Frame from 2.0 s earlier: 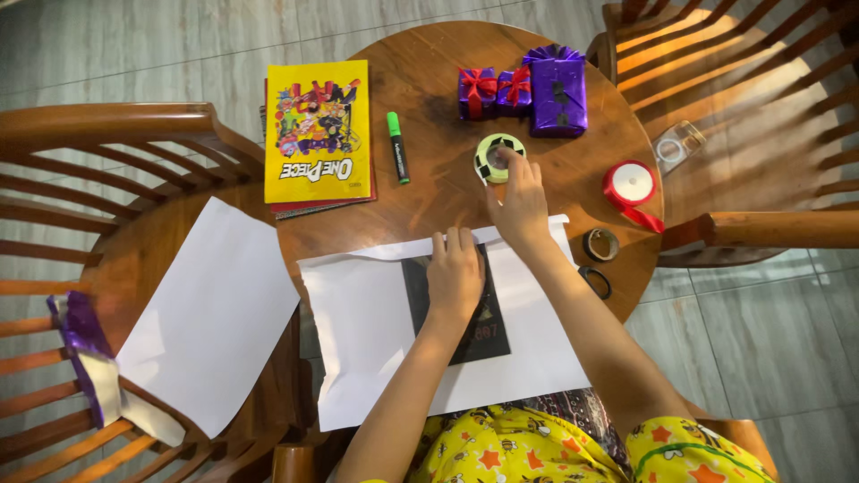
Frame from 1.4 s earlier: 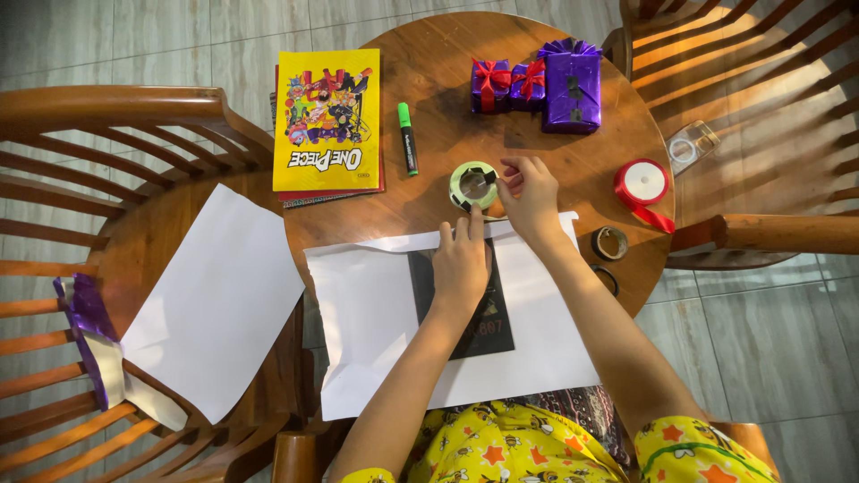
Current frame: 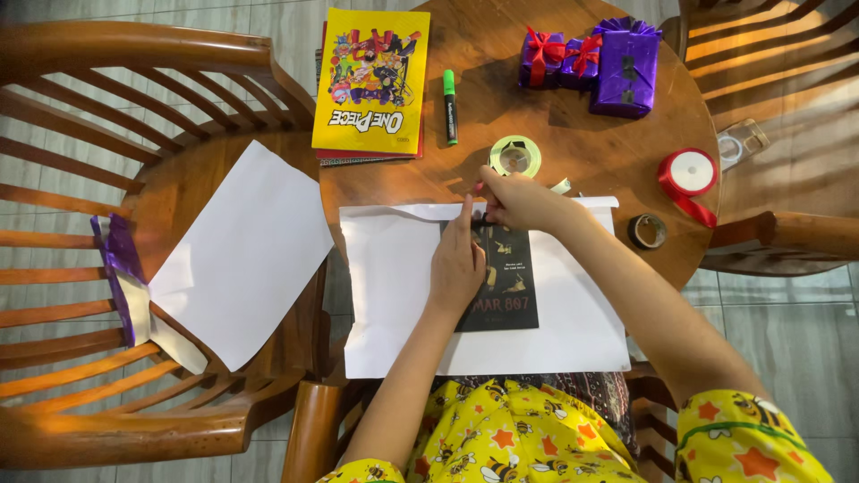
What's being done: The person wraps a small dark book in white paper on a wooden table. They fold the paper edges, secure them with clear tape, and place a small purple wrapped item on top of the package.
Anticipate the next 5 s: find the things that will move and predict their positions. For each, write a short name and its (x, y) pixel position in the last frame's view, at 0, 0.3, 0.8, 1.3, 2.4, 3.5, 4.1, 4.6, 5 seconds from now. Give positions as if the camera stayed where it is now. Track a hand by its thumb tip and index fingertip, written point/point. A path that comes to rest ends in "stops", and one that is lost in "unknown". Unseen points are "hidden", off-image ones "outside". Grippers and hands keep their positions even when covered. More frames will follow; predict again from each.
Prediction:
light green tape roll: (515, 158) (515, 158) (515, 158) (515, 158) (520, 141) (515, 136) stops
black-handled scissors: (638, 267) (638, 267) (638, 267) (638, 267) (638, 267) hidden (635, 261) (625, 203) (654, 192)
left hand: (473, 245)/(464, 197) (474, 246)/(467, 201) (471, 252)/(476, 213) (481, 256)/(487, 220) (493, 255)/(490, 221) (537, 247)/(515, 201) stops
right hand: (487, 218)/(488, 192) (491, 217)/(486, 191) (482, 215)/(481, 183) (493, 220)/(508, 193) (531, 170)/(531, 161) (600, 218)/(638, 180) (636, 268)/(648, 261) (656, 224)/(661, 226) (646, 217)/(669, 196)

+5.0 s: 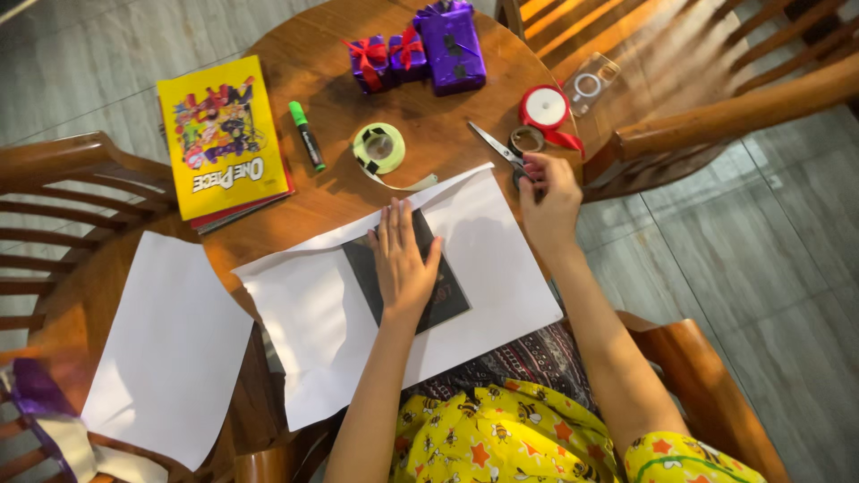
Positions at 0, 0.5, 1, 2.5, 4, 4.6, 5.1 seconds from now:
white wrapping paper sheet: (400, 288) (401, 292) (399, 297) (399, 310) (390, 312) (389, 308) (380, 310)
black-handled scissors: (511, 157) (501, 172) stops
left hand: (439, 239)/(405, 203) (437, 241)/(407, 216) (422, 213)/(412, 205) (424, 229)/(405, 209) (414, 209)/(406, 208) stops
right hand: (521, 180)/(530, 155) (475, 182)/(478, 170) (464, 205)/(463, 196) (423, 203)/(425, 198) (448, 246)/(439, 221) (462, 218)/(450, 225) (442, 244)/(433, 248)

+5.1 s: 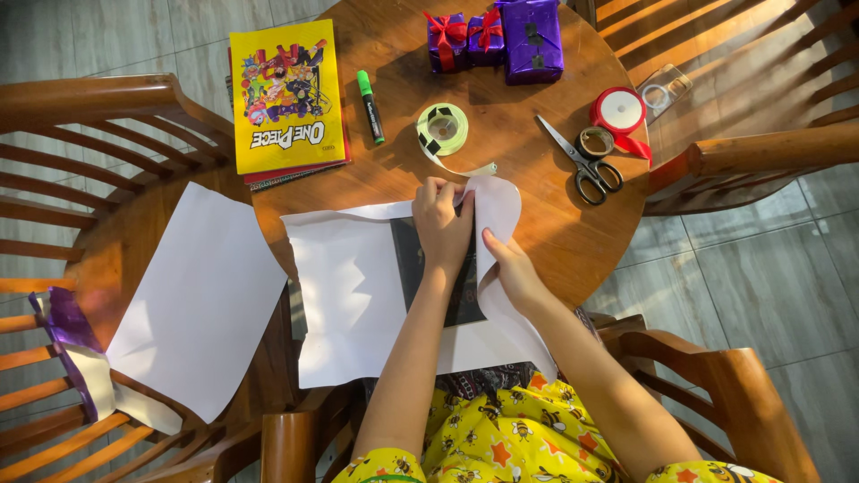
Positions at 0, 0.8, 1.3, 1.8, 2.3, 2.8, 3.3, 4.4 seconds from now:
white wrapping paper sheet: (419, 287) (444, 277) (443, 279) (441, 282) (438, 280) (434, 287) (423, 286) (442, 279)
left hand: (473, 194)/(463, 196) (482, 231)/(460, 186) (490, 235)/(475, 199) (490, 228)/(478, 193) (489, 229)/(479, 194) (462, 221)/(440, 180) (466, 222)/(441, 183) (465, 221)/(455, 189)
right hand: (489, 231)/(476, 236) (558, 223)/(547, 197) (532, 182)/(529, 174) (538, 176)/(540, 163) (527, 185)/(540, 176) (485, 243)/(481, 229) (461, 245)/(458, 230) (545, 184)/(559, 160)

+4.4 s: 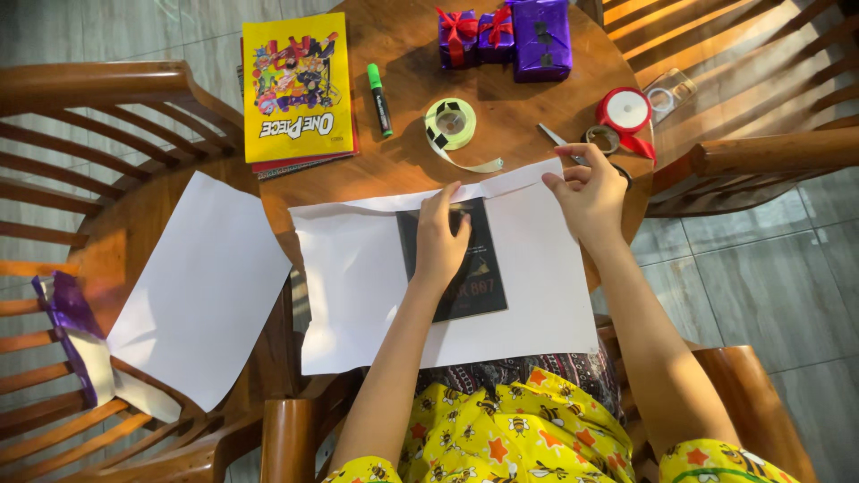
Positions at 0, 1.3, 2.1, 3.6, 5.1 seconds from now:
white wrapping paper sheet: (443, 274) (441, 272) (436, 274) (434, 281) (423, 278)
left hand: (467, 216)/(458, 185) (474, 190)/(473, 176) (465, 193)/(466, 178) (460, 190)/(460, 184) (474, 195)/(459, 201)
right hand: (547, 182)/(562, 159) (479, 178)/(476, 170) (489, 180)/(494, 177) (491, 239)/(488, 214) (491, 256)/(502, 181)

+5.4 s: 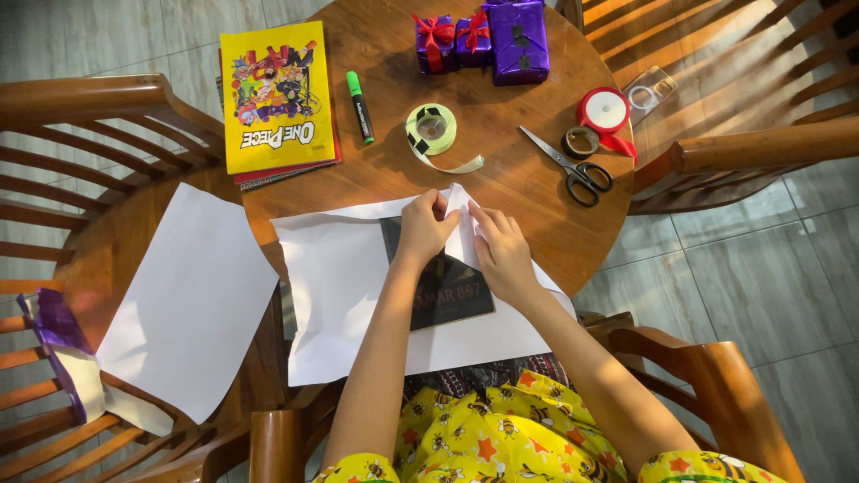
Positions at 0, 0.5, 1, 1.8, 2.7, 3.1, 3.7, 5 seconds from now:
left hand: (458, 212)/(443, 215) (458, 217)/(465, 194) (463, 224)/(466, 197) (466, 221)/(464, 191) (466, 221)/(464, 191) (466, 215)/(466, 194) (449, 225)/(442, 196) (455, 222)/(449, 217)
right hand: (478, 242)/(471, 204) (485, 241)/(487, 184) (479, 235)/(473, 188) (501, 264)/(521, 216) (553, 313)/(592, 269) (478, 225)/(477, 208) (465, 188)/(459, 176) (467, 185)/(465, 175)

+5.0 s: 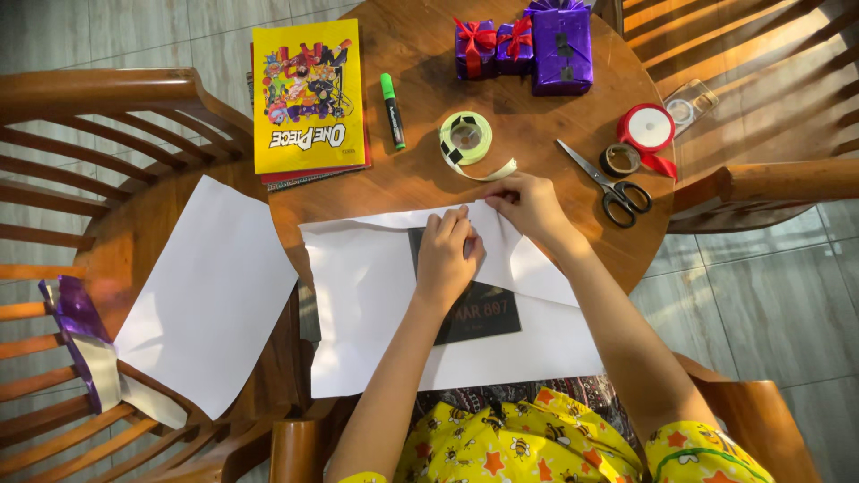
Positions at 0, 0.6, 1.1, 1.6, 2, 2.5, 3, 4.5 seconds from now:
white wrapping paper sheet: (451, 301) (449, 296) (448, 297) (445, 299) (439, 301) (439, 303) (437, 300) (432, 302)
left hand: (475, 241)/(470, 236) (473, 237)/(474, 209) (472, 240)/(474, 200) (477, 238)/(475, 208) (464, 234)/(473, 210) (469, 238)/(471, 210) (472, 239)/(473, 206) (487, 248)/(478, 212)
right hand: (489, 202)/(488, 191) (485, 198)/(486, 192) (484, 203)/(483, 195) (482, 204)/(487, 195) (479, 226)/(488, 225) (485, 269)/(482, 258) (484, 243)/(479, 207) (511, 258)/(518, 215)

